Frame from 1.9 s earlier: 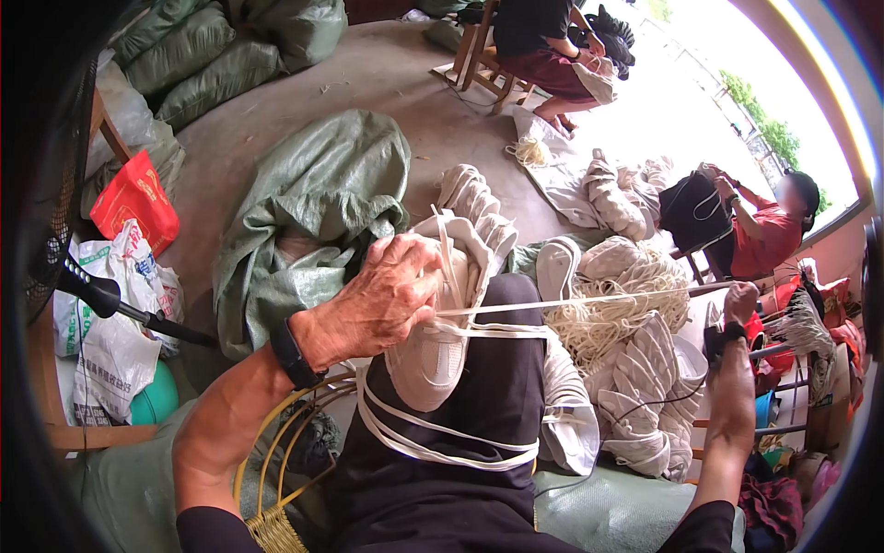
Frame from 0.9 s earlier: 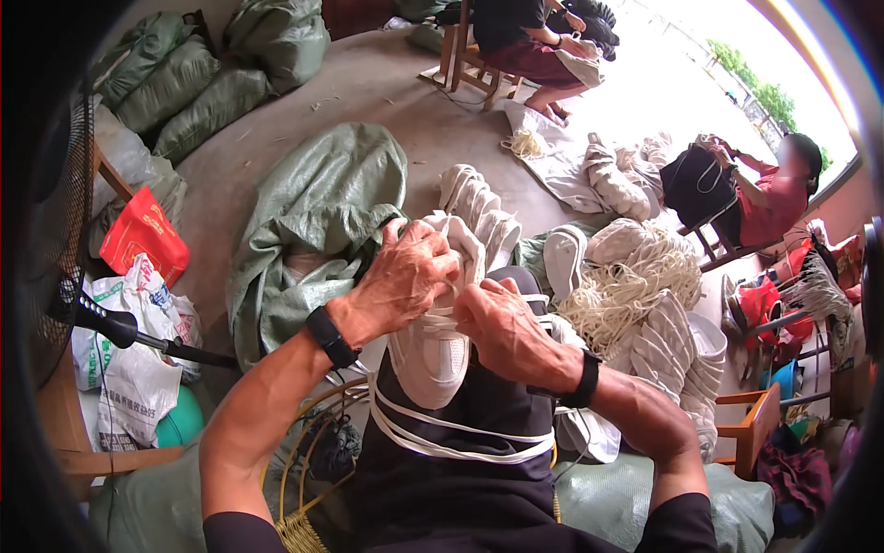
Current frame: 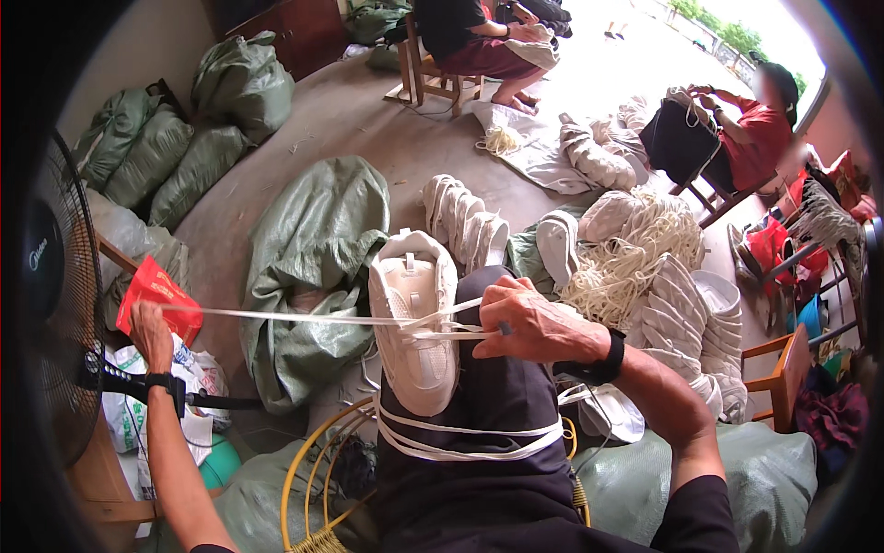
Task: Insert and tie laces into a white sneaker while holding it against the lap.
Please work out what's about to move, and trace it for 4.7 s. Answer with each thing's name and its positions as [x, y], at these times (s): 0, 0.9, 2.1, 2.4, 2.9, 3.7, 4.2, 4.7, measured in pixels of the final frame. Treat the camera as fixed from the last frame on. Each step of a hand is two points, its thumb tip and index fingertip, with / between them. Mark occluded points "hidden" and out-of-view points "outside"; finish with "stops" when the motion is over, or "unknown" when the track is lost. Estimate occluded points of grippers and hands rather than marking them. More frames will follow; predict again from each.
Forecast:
flat white shoelace: [412, 325] [431, 323] [412, 320] [416, 320] [417, 321] [421, 320] [435, 316] [437, 318]
left hand: [154, 308]/[151, 309] [387, 328]/[389, 300] [374, 330]/[373, 297] [381, 311]/[374, 309] [375, 313]/[369, 333] [369, 313]/[364, 319] [364, 318]/[375, 335] [336, 300]/[342, 304]
right hand: [482, 356]/[500, 340] [470, 339]/[476, 331] [462, 320]/[469, 320] [478, 308]/[484, 310] [494, 306]/[501, 306] [515, 279]/[522, 278] [664, 262]/[670, 265] [732, 250]/[726, 252]

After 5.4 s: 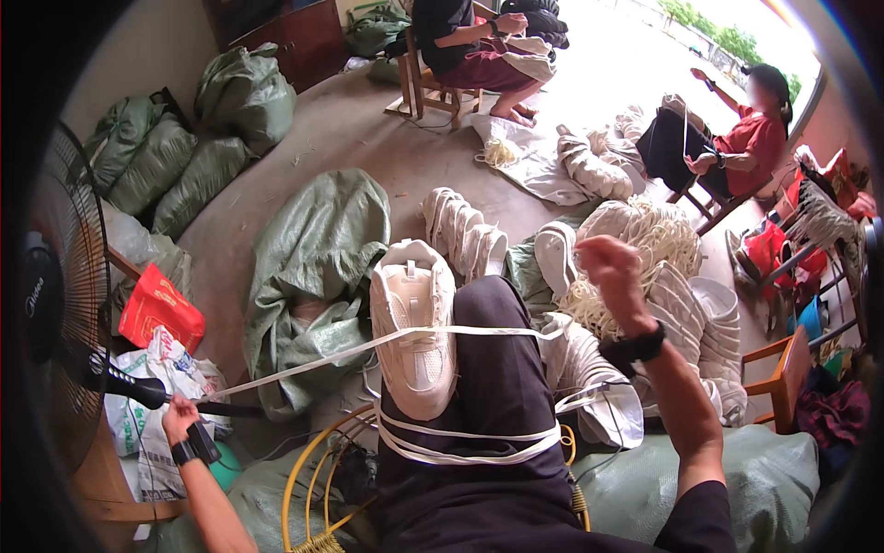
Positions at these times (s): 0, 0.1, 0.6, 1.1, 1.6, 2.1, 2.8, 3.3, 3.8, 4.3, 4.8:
left hand: [175, 394]/[173, 397] [168, 407]/[165, 408] [129, 448]/[130, 445] [159, 398]/[158, 385] [361, 325]/[367, 338] [380, 341]/[386, 340] [372, 328]/[378, 337] [382, 325]/[380, 332] [393, 325]/[389, 318] [392, 330]/[395, 321] [424, 306]/[415, 309]
right hand: [583, 251]/[577, 250] [527, 277]/[525, 275] [454, 313]/[461, 311] [439, 318]/[451, 317] [450, 324]/[457, 322] [450, 323]/[457, 321] [451, 323]/[458, 321] [451, 322]/[458, 320] [453, 327]/[453, 316] [458, 323]/[460, 315] [416, 270]/[425, 269]

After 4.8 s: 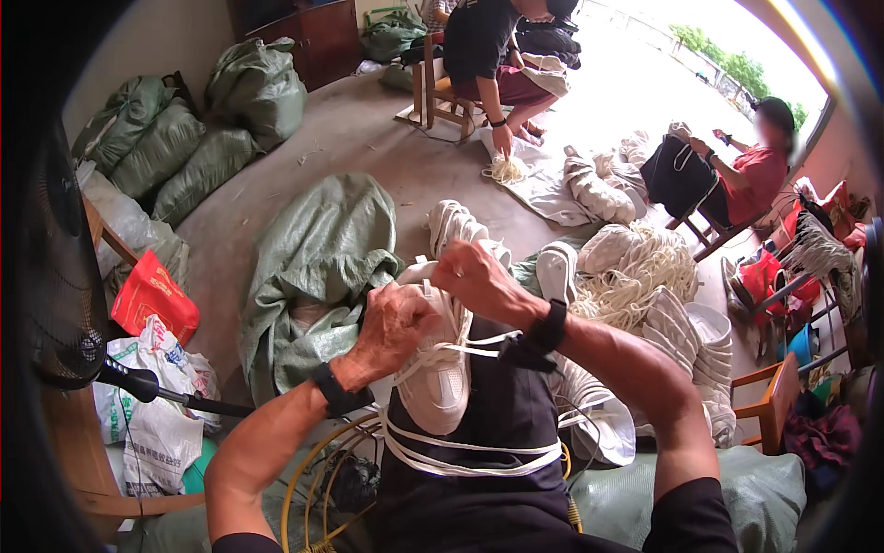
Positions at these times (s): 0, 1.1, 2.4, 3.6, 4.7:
flat white shoelace: [439, 350] [435, 340] [449, 334] [438, 331] [439, 294]
left hand: [438, 320]/[429, 321] [410, 277]/[419, 292] [379, 272]/[391, 282] [112, 180]/[129, 169] outside
right hand: [433, 283]/[441, 282] [505, 304]/[497, 295] [704, 276]/[711, 276] [774, 186]/[770, 195] unknown

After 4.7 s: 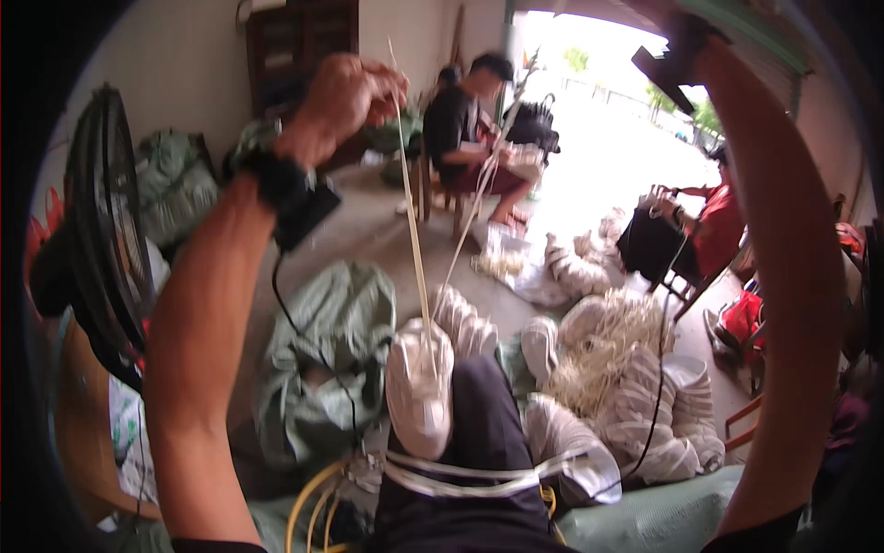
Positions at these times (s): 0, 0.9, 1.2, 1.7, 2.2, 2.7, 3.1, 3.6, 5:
flat white shoelace: [430, 339] [426, 377] [426, 376] [426, 378] [426, 381] [418, 383] [422, 387] stops
left hand: [396, 74]/[407, 89] [406, 392]/[411, 377] [411, 391]/[409, 381] [417, 404]/[405, 397] [407, 375]/[403, 358] [432, 416]/[414, 419] [436, 414]/[415, 421] [437, 415]/[418, 422] [411, 411]/[406, 406]
right hand: outside [480, 383]/[483, 375] [478, 385]/[479, 377] [477, 386]/[478, 377] [452, 391]/[451, 387] [441, 394]/[441, 390] [442, 412]/[440, 406] [433, 425]/[429, 406] [479, 395]/[479, 385]

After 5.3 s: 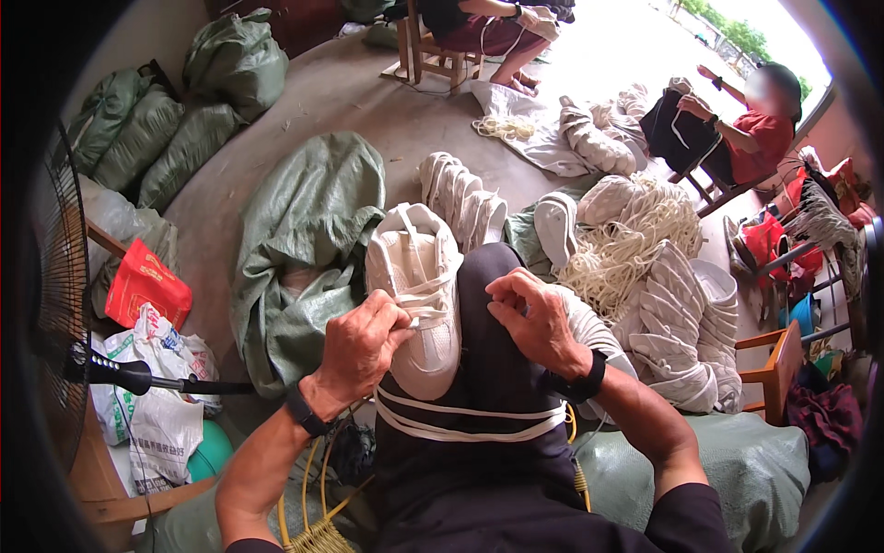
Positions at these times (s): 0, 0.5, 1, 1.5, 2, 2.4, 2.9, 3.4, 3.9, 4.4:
left hand: [411, 333]/[401, 325] [412, 336]/[400, 332] [397, 325]/[393, 318] [425, 355]/[387, 299] [428, 346]/[384, 292] [425, 349]/[385, 294] [425, 350]/[384, 295] [427, 351]/[385, 296] [427, 349]/[386, 291] [410, 312]/[409, 302]
right hand: [495, 308]/[495, 294] [495, 307]/[495, 295] [490, 307]/[492, 296] [440, 326]/[444, 318] [453, 318]/[453, 307] [451, 325]/[455, 311] [455, 323]/[465, 314] [460, 323]/[469, 316] [464, 326]/[471, 320] [480, 306]/[478, 300]

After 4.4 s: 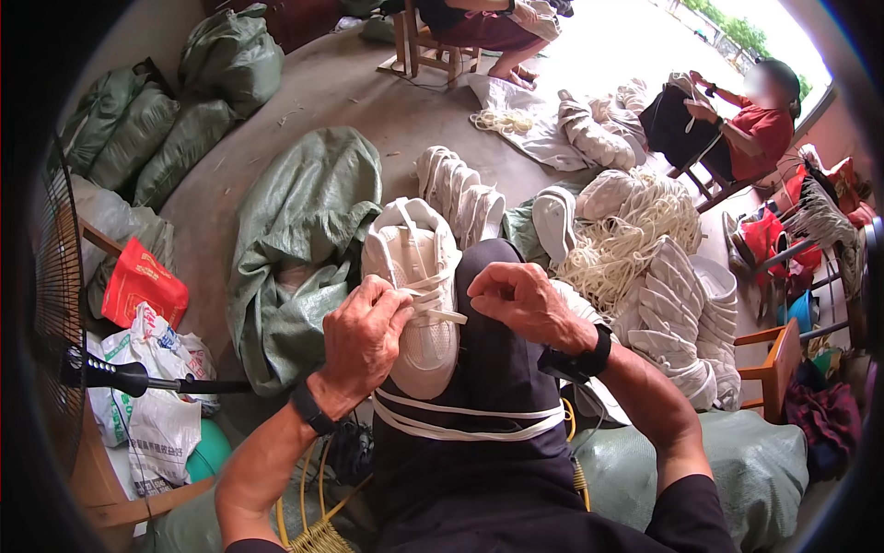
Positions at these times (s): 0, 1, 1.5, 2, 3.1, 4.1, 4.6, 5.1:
flat white shoelace: [425, 299] [421, 294] [417, 296] [411, 296] [405, 300] [416, 302] [420, 295] [424, 293]
left hand: [407, 311]/[406, 300] [402, 313]/[396, 305] [399, 316]/[391, 303] [376, 314]/[367, 314] [423, 336]/[365, 275] [420, 339]/[368, 277] [422, 338]/[368, 276] [396, 309]/[391, 280]
right hand: [478, 304]/[477, 298] [474, 303]/[476, 299] [474, 305]/[475, 299] [474, 306]/[475, 299] [441, 291]/[443, 281] [446, 312]/[460, 300] [476, 287]/[475, 281] [473, 297]/[474, 286]

